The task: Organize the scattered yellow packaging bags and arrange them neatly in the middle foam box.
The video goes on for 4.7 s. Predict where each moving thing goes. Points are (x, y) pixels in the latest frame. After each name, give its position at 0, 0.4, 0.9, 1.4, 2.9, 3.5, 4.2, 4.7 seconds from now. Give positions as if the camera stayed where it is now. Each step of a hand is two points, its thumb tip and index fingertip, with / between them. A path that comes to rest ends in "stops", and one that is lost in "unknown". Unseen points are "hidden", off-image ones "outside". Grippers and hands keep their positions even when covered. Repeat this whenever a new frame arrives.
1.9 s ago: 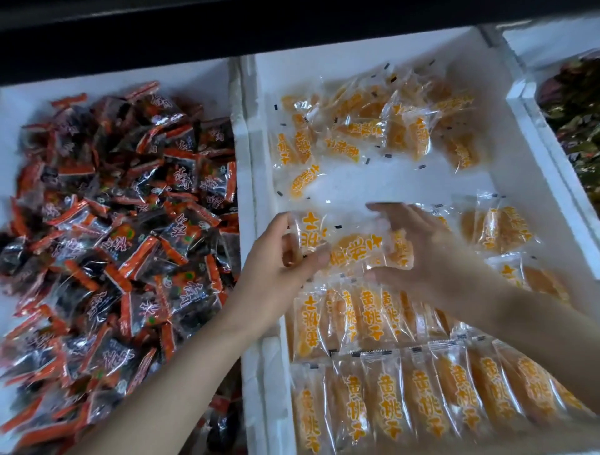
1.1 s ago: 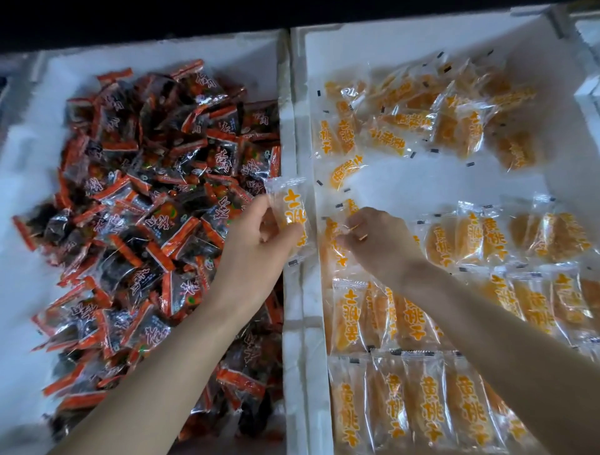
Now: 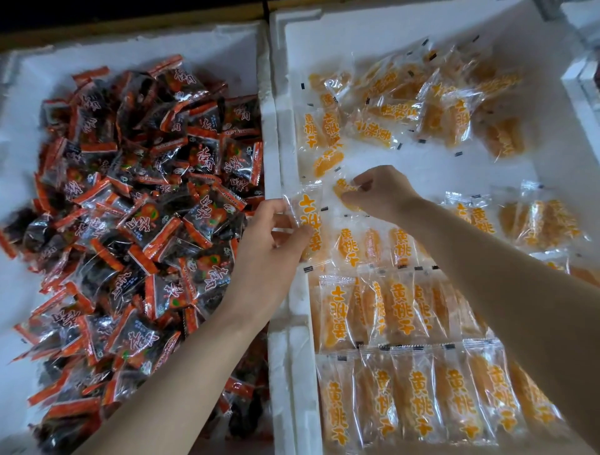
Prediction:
yellow dried peach packet: (308, 223) (319, 222) (353, 239) hidden (326, 247) stops
yellow dried peach packet: (345, 192) (351, 239) (378, 240) (397, 221) (347, 236) stops
yellow dried peach packet: (328, 163) (328, 163) (328, 163) hidden (352, 153) (408, 183) (408, 202) (417, 205)
yellow dried peach packet: (373, 132) (373, 132) (373, 132) (373, 132) (381, 166) (413, 171) (462, 207) (476, 195)
left hand: (313, 220)/(310, 210) (323, 219)/(314, 203) (370, 231)/(366, 203) (392, 210)/(392, 178) (355, 154)/(335, 150) (401, 160)/(409, 177) (393, 202)/(398, 188) (410, 213)/(411, 192)
right hand: (346, 190)/(357, 188) (342, 237)/(357, 220) (385, 215)/(369, 193) (406, 219)/(404, 194) (381, 174)/(388, 151) (416, 178)/(417, 169) (468, 214)/(473, 192) (492, 205)/(499, 193)

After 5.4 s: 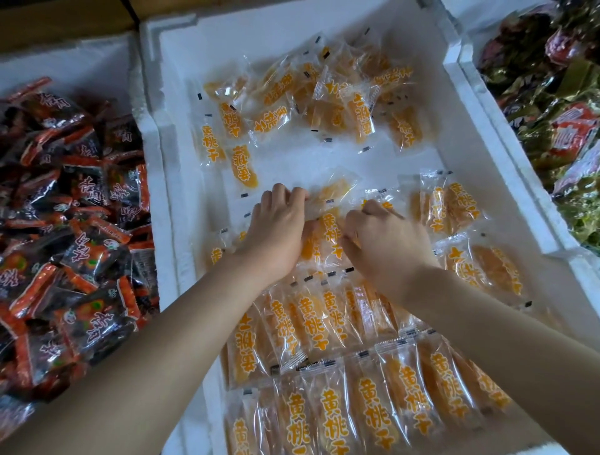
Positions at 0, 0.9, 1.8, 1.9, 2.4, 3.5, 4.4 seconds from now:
yellow dried peach packet: (384, 208) (372, 222) stops
yellow dried peach packet: (243, 166) (243, 149) (323, 245) (333, 255) (357, 264) (339, 302) (442, 296)
yellow dried peach packet: (333, 192) (311, 156) (353, 264) (369, 275) (412, 279) (384, 313) (479, 264)
left hand: (300, 218)/(305, 186) (245, 154)/(236, 163) (345, 242)/(330, 248) (350, 253)/(337, 255) (358, 284)/(357, 251) (324, 288)/(311, 265) (443, 292)/(448, 259)
right hand: (343, 221)/(344, 216) (303, 149)/(316, 137) (358, 299)/(345, 272) (349, 310)/(354, 259) (401, 273)/(405, 249) (347, 328)/(367, 326) (487, 270)/(505, 255)

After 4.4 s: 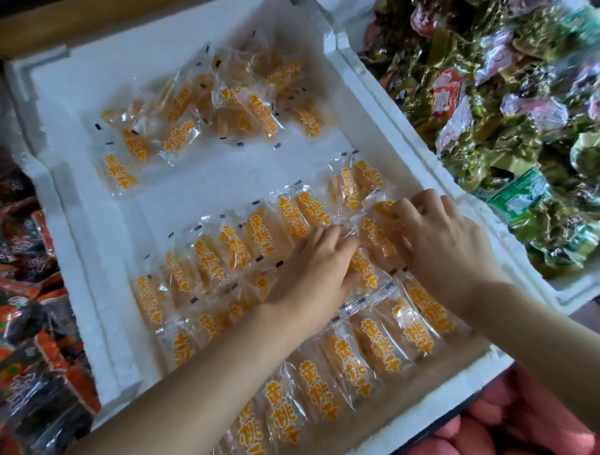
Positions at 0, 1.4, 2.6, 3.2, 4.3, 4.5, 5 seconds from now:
yellow dried peach packet: (389, 230) (379, 240) stops
yellow dried peach packet: (307, 120) (299, 133) (302, 143) (306, 112) (235, 266) (222, 247) (342, 192)
yellow dried peach packet: (263, 114) (269, 122) (279, 150) (250, 165) stops
bunch of yellow dried peach packets: hidden (225, 85) (225, 85) (211, 118) (142, 279) (117, 279) (200, 240)
left hand: (362, 263)/(362, 232) (286, 137)/(264, 103) (290, 159)/(269, 132) (244, 126)/(207, 115) (217, 238)/(207, 237) (213, 231)/(199, 235) (247, 199)/(240, 211)
right hand: (398, 234)/(409, 216) (299, 147)/(300, 115) (315, 146)/(300, 132) (311, 120)/(305, 95) (212, 292)/(211, 264) (246, 258)/(246, 245) (349, 183)/(340, 165)

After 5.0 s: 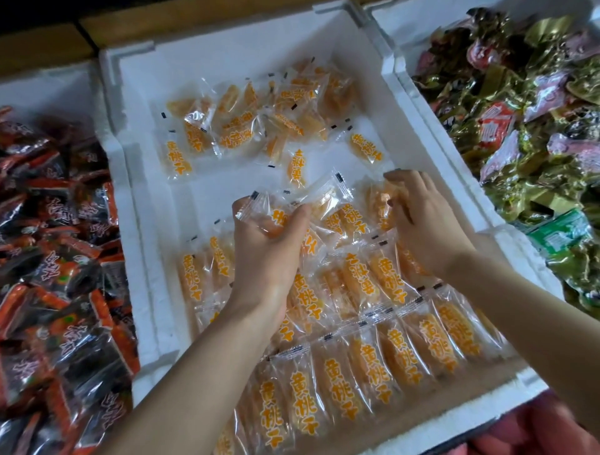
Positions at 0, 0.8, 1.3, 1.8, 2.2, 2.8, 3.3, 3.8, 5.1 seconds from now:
yellow dried peach packet: (384, 205) (381, 191) (375, 199) (363, 204) (364, 199) (367, 204) stops
bunch of yellow dried peach packets: (286, 223) (313, 211) (311, 203) (308, 202) (306, 205) (310, 250) (301, 268) (298, 288) (231, 342)
yellow dried peach packet: (323, 197) (337, 193) (335, 190) (329, 187) (326, 192) (357, 235) (332, 253) (348, 275) (388, 279)
left hand: (303, 197)/(302, 207) (315, 196)/(303, 219) (314, 188)/(291, 190) (308, 187)/(288, 190) (307, 189)/(284, 188) (328, 249)/(310, 276) (324, 242)/(323, 249) (327, 268)/(315, 265) (286, 305)/(280, 310)
right hand: (393, 197)/(385, 179) (377, 208)/(382, 158) (367, 192)/(370, 182) (355, 204)/(368, 168) (355, 202)/(374, 175) (357, 237)/(370, 247) (327, 310)/(335, 290) (324, 301)/(339, 256) (274, 348)/(277, 314)

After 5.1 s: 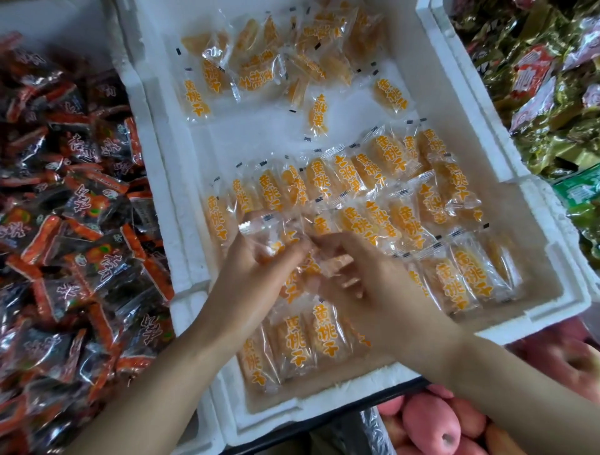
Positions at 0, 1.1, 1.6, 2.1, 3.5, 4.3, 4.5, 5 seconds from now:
bunch of yellow dried peach packets: (279, 251) (173, 312) (170, 306) (184, 304) (258, 362) hidden hidden hidden
yellow dried peach packet: (307, 261) (259, 321) (248, 333) (255, 356) (292, 354) hidden hidden hidden
heap of yellow dried peach packets: (283, 54) (283, 54) (283, 54) (283, 54) (283, 54) (283, 54) (298, 46) (303, 57)
left hand: (318, 235)/(307, 244) (196, 307)/(189, 281) (177, 299)/(190, 280) (191, 312)/(200, 284) (275, 376)/(265, 329) (295, 106)/(279, 66) (276, 60)/(242, 25) (308, 81)/(281, 46)
right hand: (304, 275)/(307, 244) (269, 330)/(273, 314) (255, 313)/(260, 287) (238, 324)/(234, 305) (274, 332)/(274, 292) (341, 101)/(369, 50) (339, 68)/(375, 6) (292, 66)/(312, 28)

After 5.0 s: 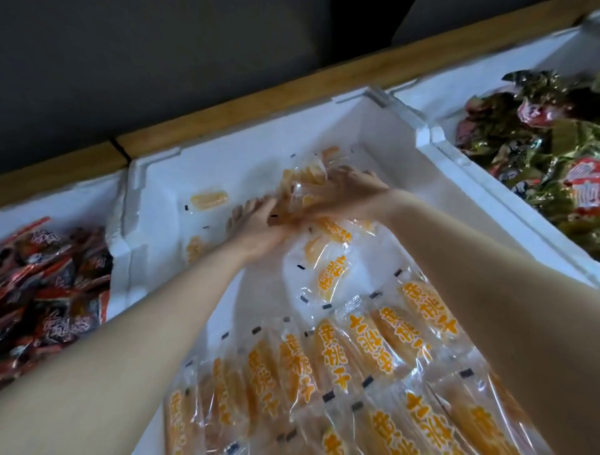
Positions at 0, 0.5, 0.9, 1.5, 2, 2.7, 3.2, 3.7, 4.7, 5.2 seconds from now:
yellow dried peach packet: (194, 250) (222, 256) (242, 260) (230, 301) hidden hidden hidden (234, 320) stops
heap of yellow dried peach packets: (309, 199) (308, 224) (294, 230) (309, 254) (311, 241) (316, 240) (313, 229) (319, 233) stops
bunch of yellow dried peach packets: hidden hidden hidden hidden hidden (294, 252) (285, 255) (346, 311) (468, 331) (443, 399)
bunch of yellow dried peach packets: hidden hidden hidden hidden hidden (374, 264) (380, 218) (511, 336) outside outside
left hand: (310, 225)/(285, 194) (245, 200)/(237, 184) (253, 198)/(244, 186) (274, 229)/(259, 211) (278, 248)/(264, 227) (293, 283)/(278, 246) (279, 261)/(272, 246) (397, 337)/(365, 314) (507, 364)/(480, 348) (479, 417)/(460, 383)
right hand: (292, 213)/(314, 175) (312, 173)/(330, 146) (283, 183)/(311, 156) (298, 208)/(312, 178) (334, 234)/(374, 192) (368, 273)/(345, 232) (371, 223)/(359, 193) (471, 343)/(518, 350) outside outside

